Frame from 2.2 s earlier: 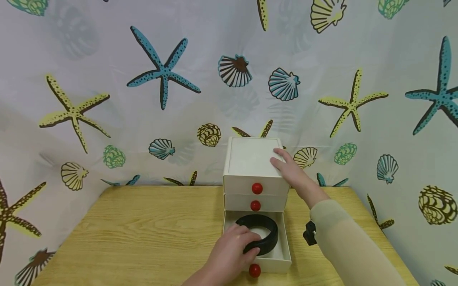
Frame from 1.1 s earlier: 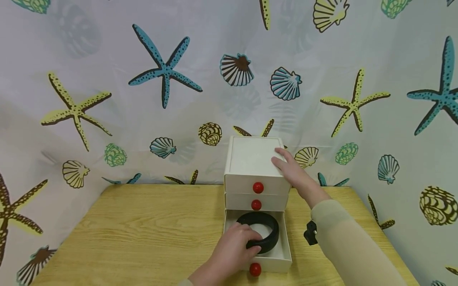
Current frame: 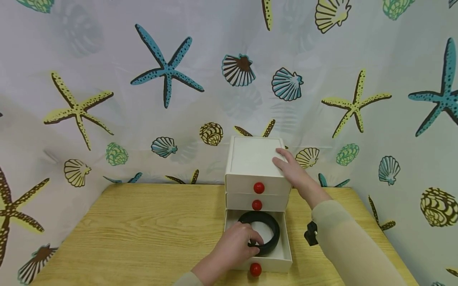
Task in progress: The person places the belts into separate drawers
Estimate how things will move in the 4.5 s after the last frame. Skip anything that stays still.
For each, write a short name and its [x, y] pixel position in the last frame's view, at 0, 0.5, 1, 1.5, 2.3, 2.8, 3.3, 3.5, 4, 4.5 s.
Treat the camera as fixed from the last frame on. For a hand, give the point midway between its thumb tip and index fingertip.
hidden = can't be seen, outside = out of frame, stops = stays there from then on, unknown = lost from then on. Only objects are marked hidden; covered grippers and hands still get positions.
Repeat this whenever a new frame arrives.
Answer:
left hand: [245, 238] [245, 234] [248, 235] [251, 236] [246, 253] [244, 258] [239, 260] [238, 262] [241, 262] [243, 262]

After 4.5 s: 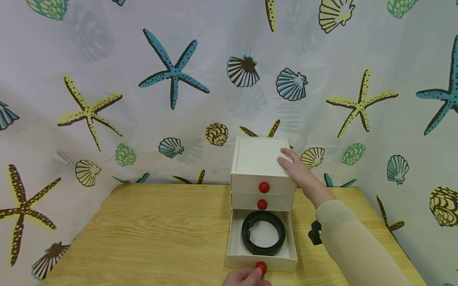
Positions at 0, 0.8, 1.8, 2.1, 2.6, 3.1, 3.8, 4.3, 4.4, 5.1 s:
white drawer with red knob: [262, 246] [262, 246] [263, 238] [262, 234] [263, 229] [262, 225] [262, 222] [262, 220] stops
left hand: [249, 261] [249, 258] [251, 246] [249, 240] [249, 232] [250, 225] [249, 218] [248, 215] stops

